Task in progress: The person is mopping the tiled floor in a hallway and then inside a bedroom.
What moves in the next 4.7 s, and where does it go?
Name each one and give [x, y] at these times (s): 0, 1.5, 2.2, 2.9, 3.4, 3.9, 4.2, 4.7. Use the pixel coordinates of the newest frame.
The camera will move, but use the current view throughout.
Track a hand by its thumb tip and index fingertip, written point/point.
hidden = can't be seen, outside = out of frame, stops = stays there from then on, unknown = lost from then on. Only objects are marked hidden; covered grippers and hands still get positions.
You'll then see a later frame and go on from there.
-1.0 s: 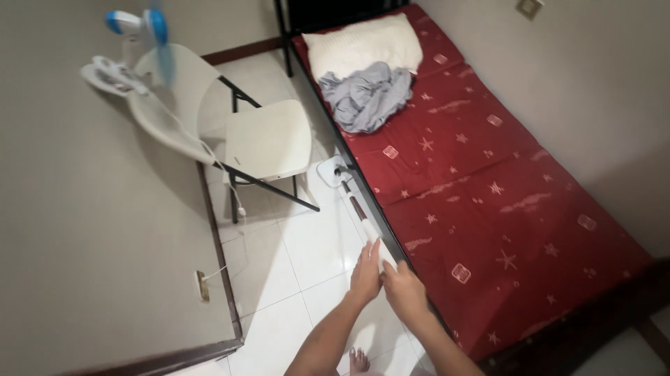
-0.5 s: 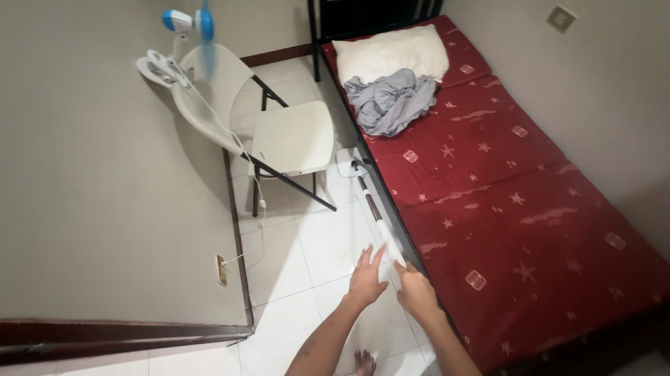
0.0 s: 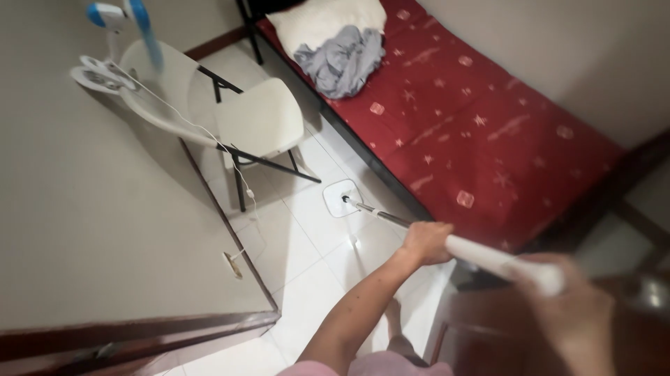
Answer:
flat mop with white handle: [402, 223] [322, 233] [306, 168] [313, 191] [274, 178] [271, 179] [308, 199] [369, 204]
left hand: [452, 249]/[445, 239] [368, 282]/[362, 247] [374, 224]/[358, 193] [372, 227]/[352, 201] [343, 217]/[318, 204] [336, 236]/[308, 221] [360, 235]/[350, 206] [433, 205]/[431, 199]
right hand: [517, 274]/[529, 261] [397, 292]/[392, 271] [367, 184]/[360, 173] [394, 213]/[383, 200] [328, 205]/[318, 192] [326, 211]/[311, 189] [391, 227]/[370, 206] [493, 196]/[497, 191]

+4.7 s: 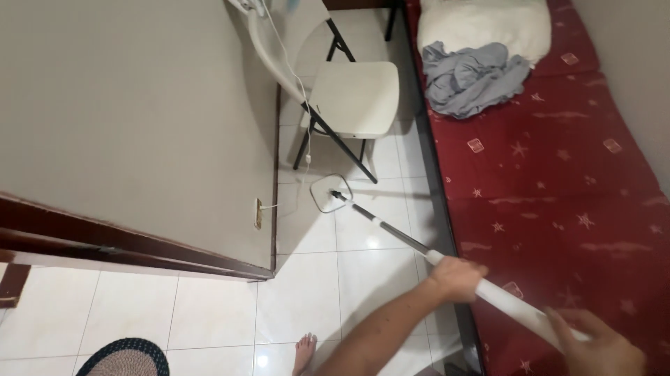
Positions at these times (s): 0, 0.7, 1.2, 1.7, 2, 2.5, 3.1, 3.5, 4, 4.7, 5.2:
flat mop with white handle: [410, 242] [341, 276] [408, 366] [387, 327] [392, 346] [400, 369] [400, 329] outside outside outside outside
left hand: [477, 289]/[479, 280] [374, 324]/[378, 317] outside outside/[382, 369] outside outside outside/[391, 370] outside outside outside outside
right hand: [554, 324]/[563, 321] outside/[407, 374] outside outside outside outside outside outside outside outside outside

